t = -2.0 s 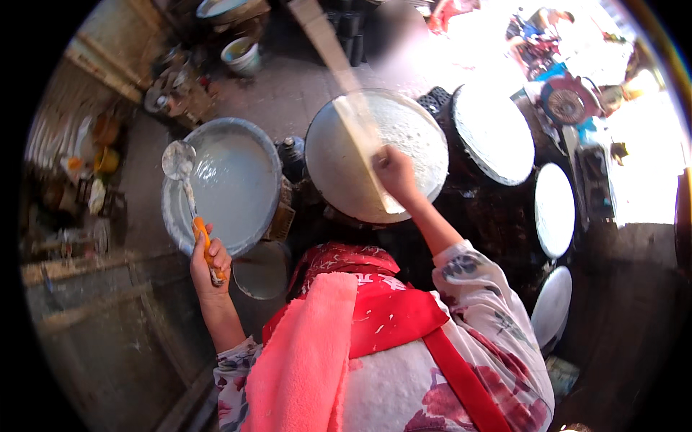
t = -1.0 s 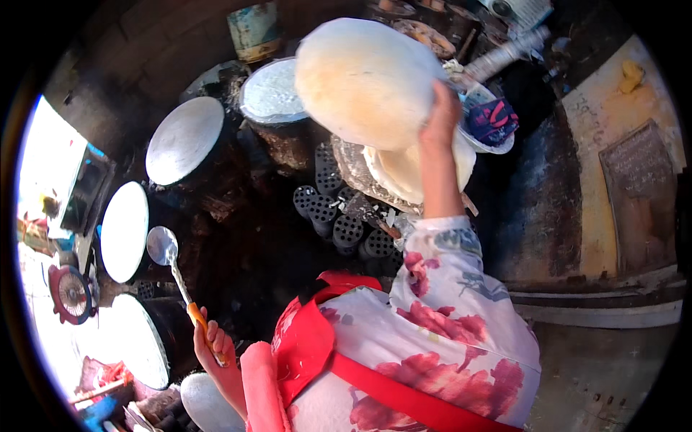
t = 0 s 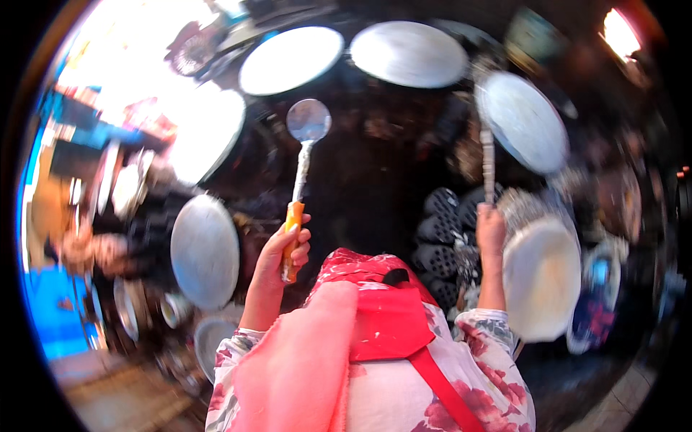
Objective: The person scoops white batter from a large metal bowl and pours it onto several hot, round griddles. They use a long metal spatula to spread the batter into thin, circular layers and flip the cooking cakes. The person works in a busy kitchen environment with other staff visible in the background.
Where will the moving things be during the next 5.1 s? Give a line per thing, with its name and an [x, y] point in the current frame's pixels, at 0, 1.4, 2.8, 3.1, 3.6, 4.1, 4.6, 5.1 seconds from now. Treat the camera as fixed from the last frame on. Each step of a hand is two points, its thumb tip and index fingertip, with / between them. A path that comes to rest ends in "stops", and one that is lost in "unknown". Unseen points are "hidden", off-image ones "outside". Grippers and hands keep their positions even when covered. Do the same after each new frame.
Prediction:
metal ladle with orange handle: [299, 184] [237, 381] [187, 254] [202, 251] [192, 273] [197, 299] [209, 312] [214, 329]
long metal spatula: [488, 151] [242, 349] [230, 209] [224, 225] [206, 237] [209, 227] [201, 260] [196, 243]
left hand: [293, 227]/[306, 217] [254, 394]/[254, 392] [201, 268]/[204, 262] [225, 261]/[212, 260] [218, 283]/[205, 287] [223, 306]/[211, 310] [235, 321]/[224, 325] [238, 332]/[233, 336]
right hand: [483, 205]/[484, 214] [263, 343]/[281, 346] [261, 223]/[270, 225] [254, 241]/[260, 239] [241, 241]/[244, 238] [238, 231]/[241, 229] [231, 245]/[233, 243] [224, 223]/[225, 221]

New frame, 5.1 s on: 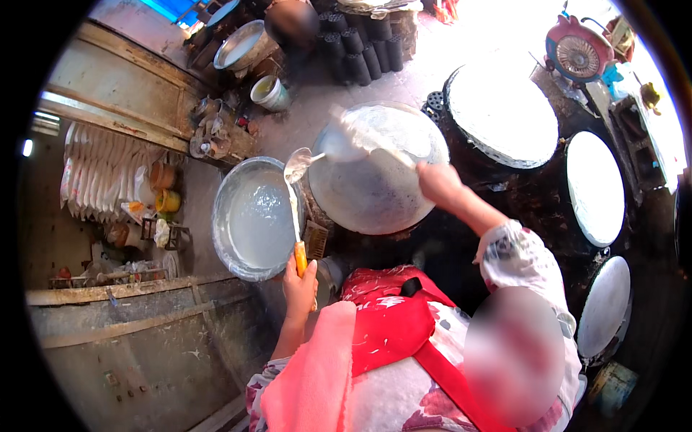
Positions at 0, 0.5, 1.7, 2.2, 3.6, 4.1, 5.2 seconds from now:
metal ladle with orange handle: [296, 221] [304, 224] [328, 234] [293, 226] [301, 228] [305, 224] [311, 213]
long metal spatula: [384, 144] [377, 129] [453, 223] [421, 208] [418, 146] [449, 142] [451, 167]
left hand: [314, 260]/[301, 247] [324, 266]/[312, 251] [331, 288]/[326, 267] [299, 264]/[303, 252] [300, 260]/[310, 252] [303, 256]/[314, 248] [308, 246]/[312, 245]
right hand: [426, 178]/[427, 176] [417, 157]/[418, 154] [484, 280]/[488, 277] [431, 263]/[431, 268] [452, 182]/[460, 187] [467, 189]/[469, 191] [458, 214]/[462, 216]

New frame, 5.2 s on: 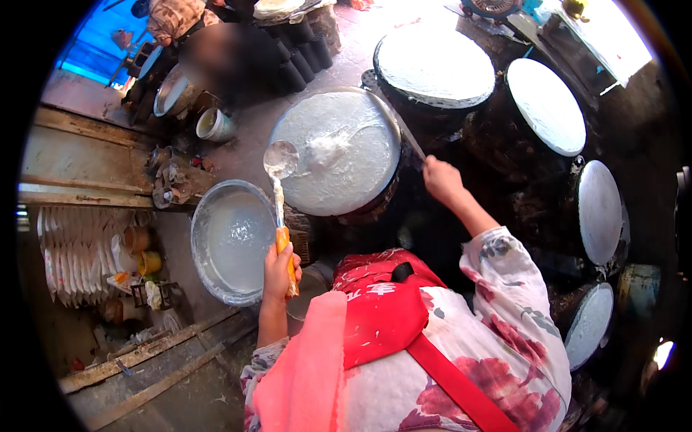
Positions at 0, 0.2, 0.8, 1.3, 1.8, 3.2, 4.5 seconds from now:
metal ladle with orange handle: [280, 211] [288, 214] [251, 236] [226, 257] [231, 255] [323, 133] [538, 274]
long metal spatula: [400, 127] [342, 179] [280, 182] [318, 188] [318, 217] [492, 3] outside
thin round pancake: [435, 64] [435, 64] [435, 64] [435, 64] [435, 64] [463, 8] [485, 411]
left hand: [287, 243]/[291, 242] [293, 244]/[296, 240] [256, 276]/[269, 262] [223, 286]/[236, 272] [229, 282]/[242, 270] [312, 169]/[337, 155] [524, 262]/[521, 273]
right hand: [422, 169]/[427, 170] [385, 212]/[388, 212] [327, 237]/[335, 234] [368, 219]/[371, 216] [367, 242]/[377, 239] [486, 23]/[490, 29] outside

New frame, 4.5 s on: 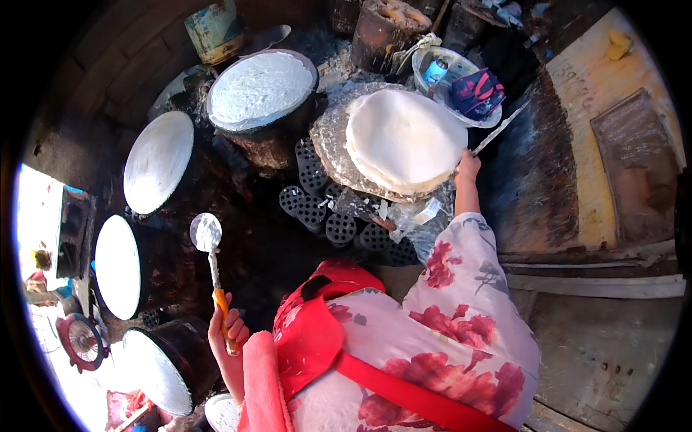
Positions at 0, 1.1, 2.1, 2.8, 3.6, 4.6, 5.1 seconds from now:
metal ladle with orange handle: [215, 275] [195, 349] outside [373, 402] outside outside [129, 417]
long metal spatula: [497, 132] [192, 238] [265, 388] [285, 384] [296, 417] [199, 334] [148, 261]
thin round pancake: [405, 139] [358, 124] stops
left hand: [215, 310]/[225, 295] [212, 347]/[212, 342] [387, 429]/[385, 425] [378, 397]/[379, 390] outside outside [139, 422]/[136, 411]
right hand: [463, 147]/[463, 149] [244, 234]/[249, 229] [280, 360]/[278, 353] [292, 354]/[290, 349] [298, 382]/[300, 373] [232, 311]/[241, 310] [182, 250]/[190, 254]

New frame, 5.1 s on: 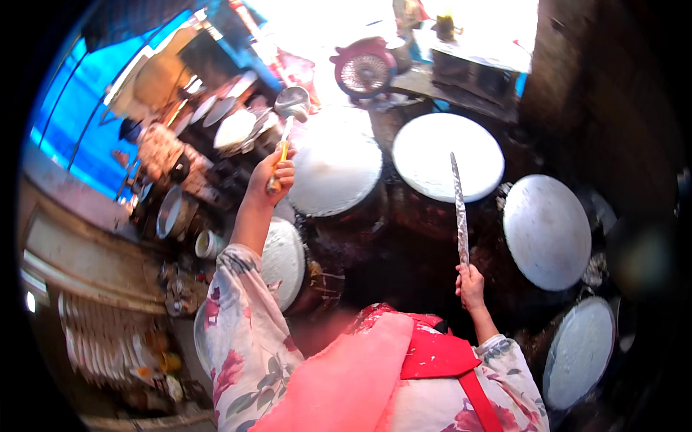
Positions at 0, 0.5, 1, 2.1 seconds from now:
metal ladle with orange handle: [285, 135] [536, 169] [561, 242] [524, 192]
long metal spatula: [461, 214] [555, 277] [556, 278] [560, 235]
left hand: [279, 148]/[293, 151] [513, 171]/[521, 182] [538, 253]/[548, 239] [501, 211]/[508, 188]
right hand: [464, 265]/[458, 270] [529, 302]/[527, 300] [524, 293]/[523, 297] [536, 273]/[537, 272]

